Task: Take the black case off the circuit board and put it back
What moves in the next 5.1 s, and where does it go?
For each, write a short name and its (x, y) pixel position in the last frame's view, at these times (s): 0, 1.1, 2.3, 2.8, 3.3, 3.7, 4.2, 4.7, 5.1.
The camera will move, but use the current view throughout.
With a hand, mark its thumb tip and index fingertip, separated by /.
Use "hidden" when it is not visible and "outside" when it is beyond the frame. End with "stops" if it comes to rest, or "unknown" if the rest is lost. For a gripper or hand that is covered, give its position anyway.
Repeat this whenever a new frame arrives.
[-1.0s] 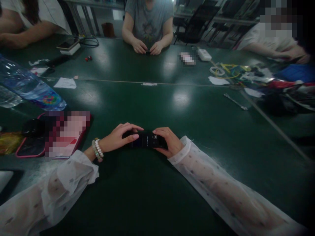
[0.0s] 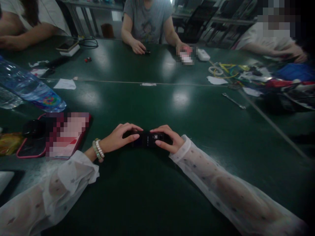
black plastic case: (147, 139) (148, 139) (163, 126) (162, 121) (161, 121) (160, 128) (147, 134) (147, 136) (147, 139)
left hand: (139, 136)/(142, 131) (139, 135)/(142, 128) (141, 144)/(139, 129) (142, 143)/(139, 129) (142, 143)/(140, 129) (141, 143)/(139, 129) (142, 147)/(141, 120) (140, 140)/(142, 125) (141, 141)/(143, 128)
right hand: (155, 143)/(152, 133) (156, 143)/(153, 133) (163, 136)/(171, 122) (163, 127)/(169, 115) (162, 128)/(168, 117) (161, 138)/(170, 121) (151, 143)/(152, 128) (152, 144)/(152, 130) (152, 150)/(153, 131)

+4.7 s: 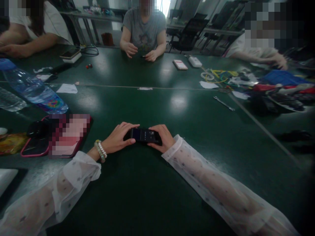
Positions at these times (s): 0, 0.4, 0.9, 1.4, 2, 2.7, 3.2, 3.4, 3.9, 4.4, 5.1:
black plastic case: (144, 136) (144, 138) (144, 138) (144, 138) (144, 134) (155, 128) (161, 121) (161, 121) (155, 127) (144, 132) (142, 129)
right hand: (148, 144)/(149, 130) (148, 148)/(150, 131) (151, 141)/(151, 130) (151, 140)/(152, 131) (154, 134)/(151, 129) (155, 136)/(161, 123) (160, 128)/(169, 115) (160, 128)/(167, 119) (155, 135)/(162, 122) (149, 139)/(151, 125) (146, 136)/(150, 120)

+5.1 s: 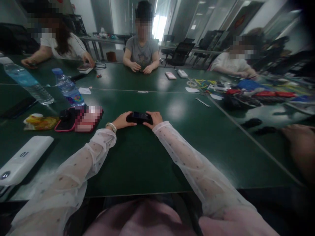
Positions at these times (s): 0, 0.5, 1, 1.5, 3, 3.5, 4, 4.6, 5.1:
black plastic case: (140, 118) (142, 119) (141, 121) (141, 121) (145, 117) (161, 109) (158, 111) (150, 112) (145, 117)
left hand: (137, 124)/(134, 115) (134, 114)/(135, 115) (135, 115)/(137, 115) (136, 116)/(137, 115) (132, 110)/(135, 113) (136, 124)/(136, 115) stops
right hand: (144, 124)/(147, 112) (144, 126)/(146, 113) (145, 126)/(145, 116) (146, 121)/(146, 116) (145, 123)/(149, 115) (159, 114)/(165, 109) (156, 116)/(163, 109) (150, 118)/(155, 108) (147, 123)/(149, 113)

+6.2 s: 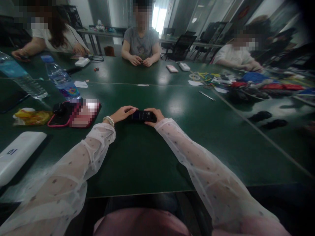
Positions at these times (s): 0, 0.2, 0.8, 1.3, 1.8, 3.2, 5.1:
black plastic case: (143, 116) (142, 116) (142, 117) (143, 117) (142, 116) (157, 107) (143, 115)
left hand: (137, 109)/(138, 110) (137, 109)/(138, 110) (137, 110)/(137, 112) (136, 110)/(136, 113) (136, 110)/(136, 113) (137, 119)/(136, 111) (138, 113)/(138, 110)
right hand: (146, 123)/(145, 111) (147, 117)/(149, 109) (147, 117)/(147, 111) (147, 118)/(147, 111) (147, 117)/(147, 112) (156, 112)/(162, 106) unknown

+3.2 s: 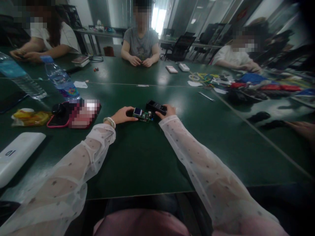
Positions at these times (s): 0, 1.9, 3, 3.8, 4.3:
black plastic case: (157, 108) (142, 116) (143, 114) (148, 109) hidden
left hand: (136, 120)/(136, 111) (137, 114)/(138, 111) (137, 110)/(136, 110) (133, 105)/(135, 108) (137, 116)/(136, 109)

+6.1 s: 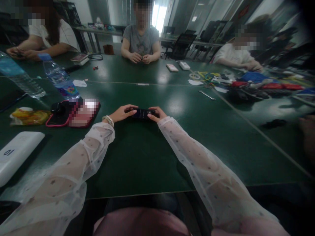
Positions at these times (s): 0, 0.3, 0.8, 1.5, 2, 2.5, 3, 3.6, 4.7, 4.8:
black plastic case: (143, 114) (143, 115) (143, 116) (144, 115) (144, 114) (145, 113) (146, 112) (156, 103) (156, 107) (155, 106)
left hand: (137, 112)/(138, 108) (137, 113)/(138, 109) (137, 113)/(138, 108) (137, 111)/(137, 109) (136, 109)/(136, 109) (136, 108)/(136, 110) (136, 108)/(136, 109) (137, 118)/(137, 109) stops

